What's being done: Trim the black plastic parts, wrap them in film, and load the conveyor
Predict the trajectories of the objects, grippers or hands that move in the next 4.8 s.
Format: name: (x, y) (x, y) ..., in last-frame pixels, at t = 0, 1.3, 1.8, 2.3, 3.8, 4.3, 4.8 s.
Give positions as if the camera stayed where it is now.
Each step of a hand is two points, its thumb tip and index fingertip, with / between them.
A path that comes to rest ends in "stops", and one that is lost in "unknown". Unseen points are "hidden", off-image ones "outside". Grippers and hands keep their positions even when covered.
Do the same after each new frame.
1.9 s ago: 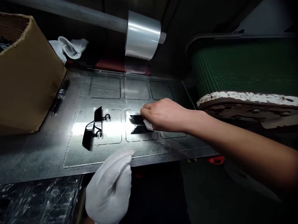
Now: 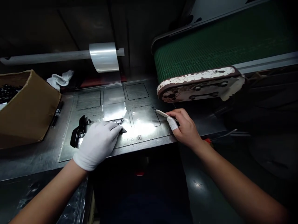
beige utility knife: (164, 114) (114, 131) (154, 126) (159, 116) hidden (163, 117) (163, 117)
black trapezoid plastic part: (122, 131) (122, 131) (122, 131) hidden (37, 188) hidden hidden
black trapezoid plastic part: (115, 122) (115, 122) (115, 122) (115, 122) (115, 122) (115, 122) (119, 128)
left hand: (118, 131)/(122, 129) (104, 135)/(107, 131) (105, 135)/(106, 132) (112, 140)/(120, 141) (30, 184)/(33, 185) (13, 196)/(19, 205) (117, 129)/(122, 128)
right hand: (172, 121)/(167, 114) (130, 130)/(117, 130) (171, 124)/(155, 123) (166, 121)/(161, 111) (122, 180)/(122, 177) (143, 150)/(144, 148) (149, 149)/(150, 149)

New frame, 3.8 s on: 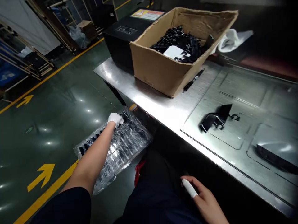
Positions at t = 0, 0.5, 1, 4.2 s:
black trapezoid plastic part: (277, 159) (277, 159) (284, 166) hidden
left hand: (126, 113)/(124, 114) (132, 120)/(129, 126) outside unknown
right hand: (186, 186)/(181, 179) (225, 189)/(224, 185) (223, 190)/(222, 189) unknown

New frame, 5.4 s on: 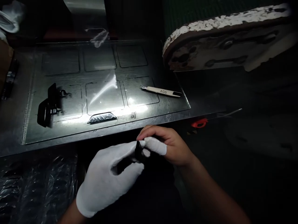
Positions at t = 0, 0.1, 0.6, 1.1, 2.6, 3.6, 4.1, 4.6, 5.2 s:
beige utility knife: (162, 91) (162, 91) (162, 91) (162, 91) (162, 91) (162, 91) (162, 91) (154, 90) (122, 144)
black trapezoid plastic part: (138, 152) (140, 153) (126, 149) (124, 151) (127, 165) hidden hidden hidden (102, 156)
small black plastic sprue: hidden hidden (135, 140) (134, 146) (138, 152) hidden hidden hidden hidden
left hand: (142, 162)/(150, 148) (143, 163)/(149, 148) (122, 145)/(134, 135) (103, 144)/(134, 140) (137, 181)/(140, 160) unknown
right hand: (146, 142)/(139, 141) (147, 145)/(140, 142) (136, 140)/(136, 144) (138, 152)/(131, 142) (134, 162)/(132, 156) unknown

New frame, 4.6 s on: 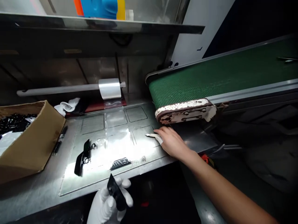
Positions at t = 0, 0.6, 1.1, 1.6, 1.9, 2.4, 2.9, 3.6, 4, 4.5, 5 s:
beige utility knife: (155, 136) (140, 186) (141, 193) (140, 195) (140, 197) (143, 200) (154, 185) (145, 180) (145, 179) (142, 185) (139, 193)
black trapezoid plastic part: hidden (128, 197) (135, 202) (133, 201) (132, 200) (134, 197) (136, 195) (140, 199) (140, 201) (139, 211) (118, 201)
right hand: (166, 139)/(154, 131) (143, 193)/(133, 191) outside/(144, 200) (151, 222)/(145, 198) (148, 223)/(148, 199) (147, 220)/(149, 199) (159, 190)/(153, 191) (153, 182)/(143, 177) (157, 180)/(146, 176) unknown

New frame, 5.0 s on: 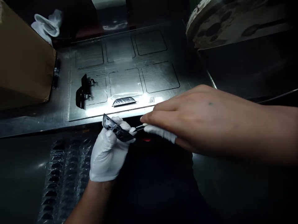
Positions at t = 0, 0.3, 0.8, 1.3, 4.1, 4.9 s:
beige utility knife: (143, 127) (140, 130) (143, 129) (139, 126) (191, 73) (191, 73)
black trapezoid plastic part: (118, 129) (117, 128) (119, 128) (115, 128) hidden (139, 118)
red air blow gun: (232, 109) (232, 109) (232, 109) (232, 109) (230, 151) (231, 112)
left hand: (113, 128)/(119, 120) (113, 127)/(118, 120) (117, 126)/(119, 120) (120, 127)/(118, 120) unknown
right hand: (168, 121)/(149, 125) (164, 126)/(149, 129) (167, 127)/(161, 132) (163, 125)/(153, 128) (219, 145)/(218, 146) (179, 123)/(175, 120)

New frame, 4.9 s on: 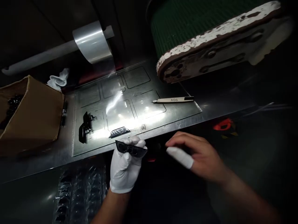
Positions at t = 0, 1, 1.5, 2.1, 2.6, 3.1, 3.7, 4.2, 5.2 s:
beige utility knife: (173, 100) (173, 100) (158, 102) (177, 106) (130, 120) (128, 122) (155, 105) (158, 108) hidden
black trapezoid plastic part: (120, 132) (120, 132) (120, 132) (120, 132) (120, 132) (120, 132) (123, 131) (96, 167) outside
black trapezoid plastic part: (131, 149) (116, 124) (119, 122) (119, 122) (119, 122) (119, 122) (119, 122) (119, 122) hidden
left hand: (131, 153)/(129, 143) (102, 146)/(92, 137) (100, 147)/(92, 137) (99, 135)/(98, 127) (108, 130)/(110, 126) (108, 130)/(109, 126) (117, 133)/(124, 128) (95, 159)/(95, 161) outside
right hand: (169, 150)/(166, 145) (128, 119)/(125, 121) (138, 122)/(138, 120) (185, 110)/(179, 105) (139, 118)/(127, 116) (144, 118)/(129, 119) (177, 112)/(158, 102) (142, 152)/(135, 148) (133, 164)/(127, 162)

